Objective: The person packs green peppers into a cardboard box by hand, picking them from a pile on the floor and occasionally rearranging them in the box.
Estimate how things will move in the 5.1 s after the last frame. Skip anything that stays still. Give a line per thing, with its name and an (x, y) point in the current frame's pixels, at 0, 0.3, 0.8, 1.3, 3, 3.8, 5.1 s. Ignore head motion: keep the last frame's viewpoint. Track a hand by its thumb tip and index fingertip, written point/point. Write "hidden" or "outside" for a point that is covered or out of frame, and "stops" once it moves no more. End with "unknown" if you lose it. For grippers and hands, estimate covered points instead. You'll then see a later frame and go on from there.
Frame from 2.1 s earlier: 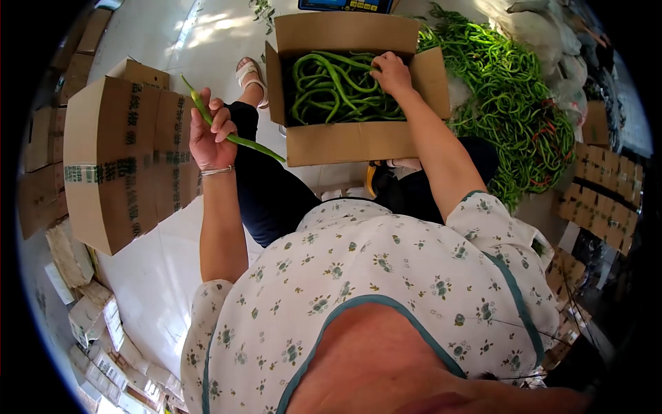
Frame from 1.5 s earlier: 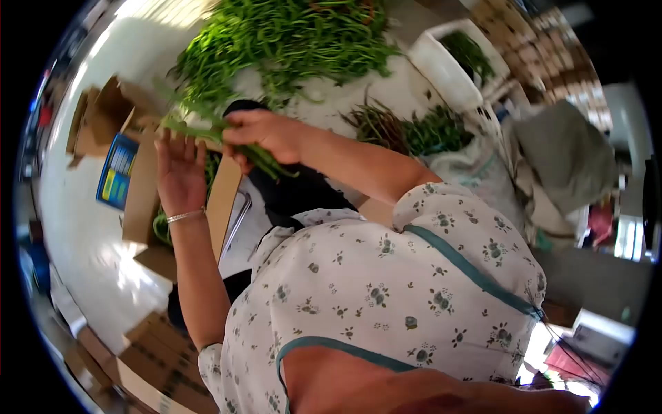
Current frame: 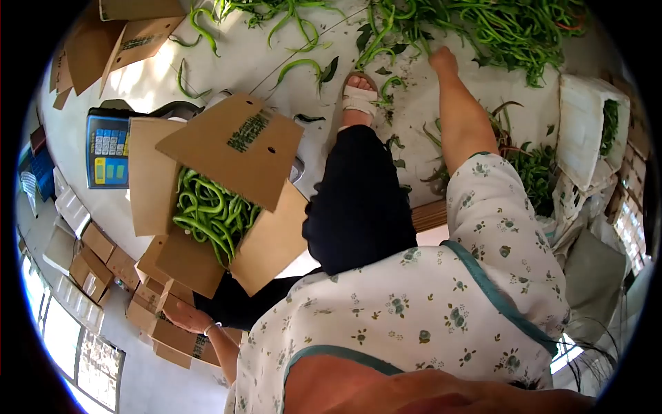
right hand: (427, 55)/(438, 55) (395, 69)/(398, 78) (357, 30)/(367, 34) (386, 28)/(392, 17) (546, 92)/(546, 89) (421, 30)/(426, 20) (404, 50)/(402, 24)

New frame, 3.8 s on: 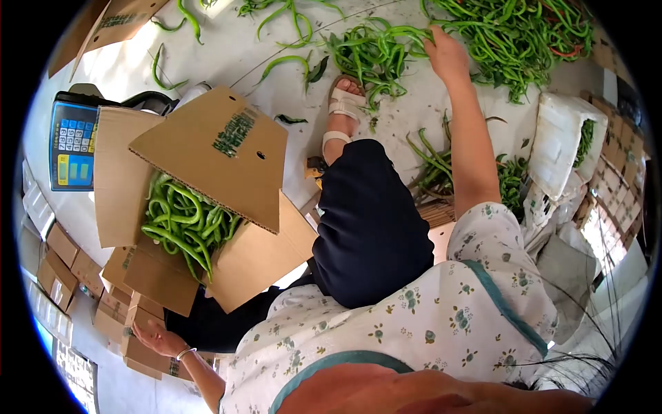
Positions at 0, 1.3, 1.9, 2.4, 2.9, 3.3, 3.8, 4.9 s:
bunch of green peppers: (372, 54) (373, 47) (372, 53) (376, 54) (469, 70) (550, 407) (177, 389) (164, 389)
left hand: (148, 320)/(133, 321) (148, 318)/(136, 316) (147, 321)/(137, 318) (147, 321)/(140, 317) (153, 327)/(144, 323) (154, 328)/(145, 326) (157, 386)/(133, 354) (170, 350)/(170, 352)
right hand: (424, 42)/(429, 32) (398, 57)/(400, 31) (394, 62)/(387, 38) (390, 59)/(395, 36) (465, 58)/(473, 29) unknown

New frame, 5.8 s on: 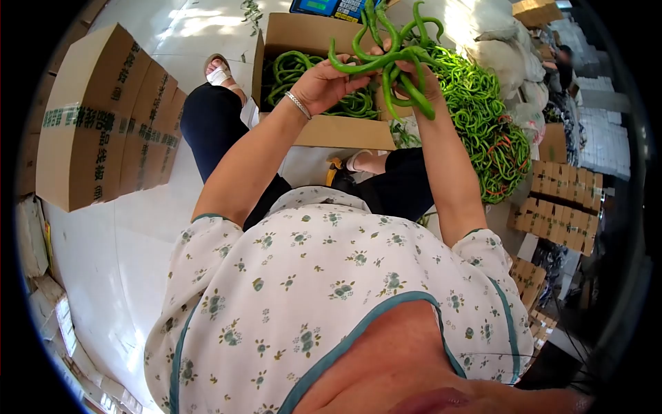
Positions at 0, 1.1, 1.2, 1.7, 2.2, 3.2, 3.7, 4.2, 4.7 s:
curved green pepper: hidden (354, 119) (354, 119) (351, 109) (390, 54) hidden hidden hidden hidden
long hooked green pepper: hidden hidden hidden hidden hidden (294, 46) (317, 22) (399, 89) (474, 197)
dark green pepper: hidden hidden hidden hidden hidden hidden (391, 43) (436, 61) (478, 154)
left hand: (348, 65)/(356, 59) (171, 186)/(169, 179) (159, 180)/(156, 171) (260, 44)/(265, 36) (296, 97)/(307, 90) (277, 42)/(281, 38) (275, 41)/(274, 37) (352, 29)/(361, 29) (497, 120)/(490, 116)
right hand: (401, 60)/(388, 46) (403, 102)/(399, 93) (400, 108)/(396, 98) (364, 121)/(359, 111) (400, 56)/(394, 54) (360, 78)/(360, 74) (383, 58)/(379, 53) (452, 61)/(433, 62) (477, 165)/(473, 148)

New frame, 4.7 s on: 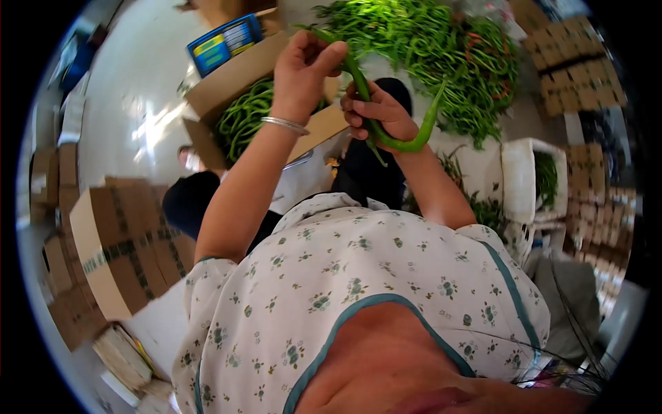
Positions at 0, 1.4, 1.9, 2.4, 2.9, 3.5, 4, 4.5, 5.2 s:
long hooked green pepper: (385, 132) (455, 148) hidden hidden hidden hidden hidden hidden hidden
dark green pepper: (360, 88) (464, 164) hidden hidden hidden hidden hidden hidden hidden
coiled green pepper: hidden hidden hidden hidden (384, 100) (391, 75) hidden hidden hidden
left hand: (335, 46)/(334, 47) (451, 122)/(448, 117) (373, 65)/(376, 65) (151, 126)/(137, 118) (141, 153)/(118, 153) (151, 145)/(130, 145) (147, 150)/(129, 149) (105, 150)/(90, 151) (144, 154)/(123, 152)
right hand: (366, 100)/(353, 87) (462, 171)/(477, 158) (545, 187)/(548, 187) (451, 119)/(449, 119) (391, 103)/(392, 100) (394, 73)/(394, 80) (371, 60)/(372, 57) (385, 120)/(387, 109) (390, 114)/(387, 109)

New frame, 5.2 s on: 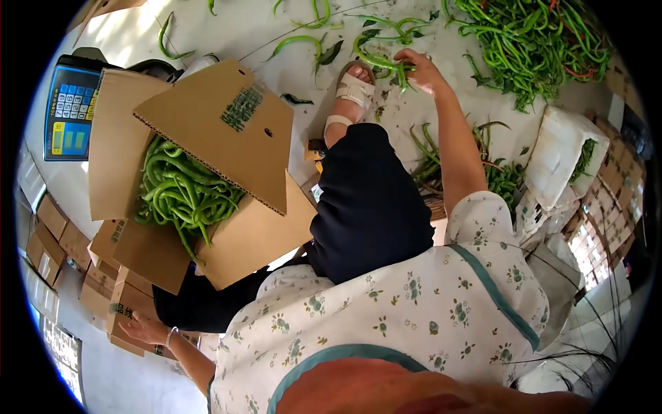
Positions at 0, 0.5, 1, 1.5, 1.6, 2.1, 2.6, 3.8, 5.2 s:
arched green pepper: (300, 39) (300, 39) (300, 39) (276, 45) (282, 22) hidden hidden hidden hidden
left hand: (132, 311)/(120, 321) (136, 309)/(123, 317) (136, 309)/(124, 314) (135, 308)/(123, 312) (136, 307)/(124, 311) (131, 304)/(120, 303) (135, 304)/(123, 302) (131, 296)/(120, 293) (134, 313)/(126, 302)
right hand: (401, 71)/(396, 62) (394, 27)/(389, 17) (389, 27)/(385, 18) (302, 35)/(295, 30) (308, 11)/(300, 3) outside (451, 75)/(451, 63) (328, 1)/outside outside

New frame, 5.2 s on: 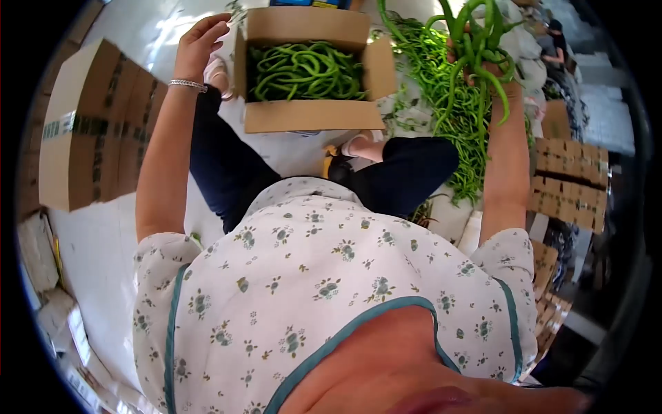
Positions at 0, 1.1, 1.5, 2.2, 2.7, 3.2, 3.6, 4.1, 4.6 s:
open cardboard box: (308, 72) (308, 72) (308, 72) (308, 72) (308, 72) (308, 72) (308, 72) (312, 58) (313, 62)
bunch of green peppers: (476, 50) (299, 76) hidden hidden hidden hidden hidden hidden hidden
left hand: (220, 24)/(227, 17) (238, 86)/(242, 75) (276, 101)/(294, 71) (269, 70)/(288, 51) (287, 68)/(304, 51) (279, 54)/(288, 47) (269, 90)/(278, 78) (247, 39)/(252, 33) (204, 79)/(200, 75)
right hand: (499, 55)/(462, 24) (368, 93)/(368, 82) (326, 105)/(324, 84) (367, 79)/(370, 69) (338, 76)/(325, 56) (357, 65)/(355, 49) (360, 84)/(355, 68) (388, 61)/(386, 51) (411, 81)/(413, 72)

